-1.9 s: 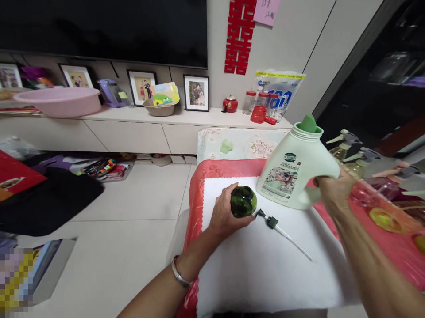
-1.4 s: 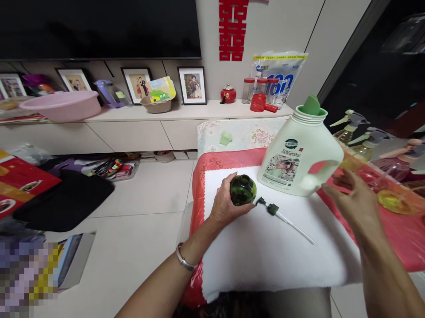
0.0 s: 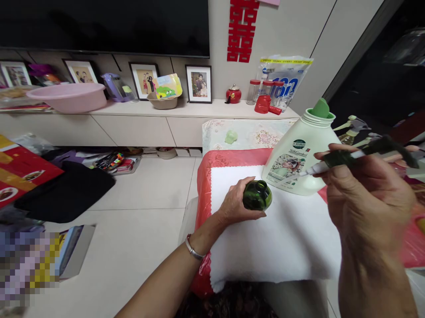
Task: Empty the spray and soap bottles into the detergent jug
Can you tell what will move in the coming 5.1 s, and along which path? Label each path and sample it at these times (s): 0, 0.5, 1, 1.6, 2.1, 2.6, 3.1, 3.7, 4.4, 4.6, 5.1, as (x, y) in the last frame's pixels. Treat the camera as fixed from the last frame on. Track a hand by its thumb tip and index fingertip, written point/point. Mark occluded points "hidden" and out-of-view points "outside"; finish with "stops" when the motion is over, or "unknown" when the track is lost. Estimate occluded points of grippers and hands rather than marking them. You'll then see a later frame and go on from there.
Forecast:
dark green pump head with tube: (345, 157) (283, 164) (268, 180) (265, 181) stops
right hand: (329, 165)/(335, 145) (275, 172)/(277, 158) (261, 187)/(260, 177) (258, 188)/(259, 180) (263, 189)/(269, 164) (261, 192)/(272, 158) stops

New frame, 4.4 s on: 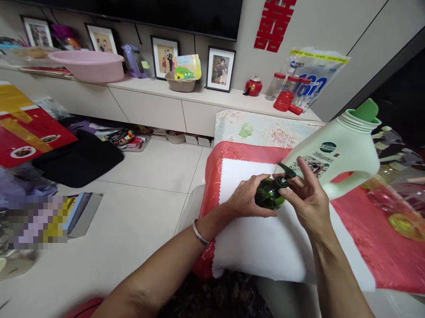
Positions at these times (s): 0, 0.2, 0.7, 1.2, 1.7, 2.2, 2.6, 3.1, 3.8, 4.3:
dark green soap bottle: (269, 194) (269, 194) (269, 194) (269, 194) (269, 194) (269, 194) (269, 194) (271, 194) (280, 188) (294, 199)
dark green pump head with tube: (284, 178) (285, 178) (286, 177) (286, 178) (287, 178) (286, 179) (286, 180) (286, 181) (300, 172) (321, 181)
left hand: (278, 218)/(272, 175) (277, 218)/(272, 175) (277, 218)/(273, 175) (276, 218)/(273, 175) (276, 219)/(274, 175) (276, 219)/(273, 175) (277, 218)/(273, 175) (273, 220)/(266, 171) (269, 206)/(261, 174) (272, 211)/(269, 178)
right hand: (280, 190)/(299, 159) (276, 190)/(299, 157) (278, 190)/(297, 158) (282, 190)/(296, 158) (281, 189)/(295, 158) (280, 189)/(295, 158) (276, 191)/(294, 160) (271, 204)/(270, 179) (263, 196)/(278, 173) (277, 213)/(288, 178)

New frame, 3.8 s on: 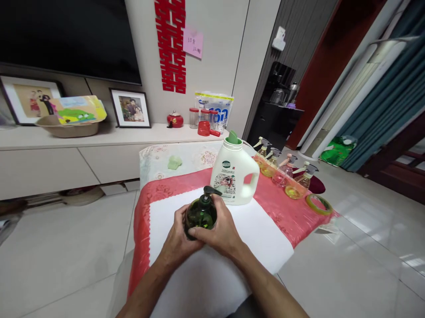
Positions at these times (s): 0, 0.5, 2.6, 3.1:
dark green soap bottle: (201, 216) (211, 222) (302, 205) (302, 205)
dark green pump head with tube: (209, 195) (221, 197) (313, 194) (313, 194)
left hand: (206, 234)/(191, 205) (207, 239)/(199, 205) (204, 235)/(207, 215) (206, 244)/(210, 214)
right hand: (191, 231)/(201, 199) (203, 243)/(209, 200) unknown

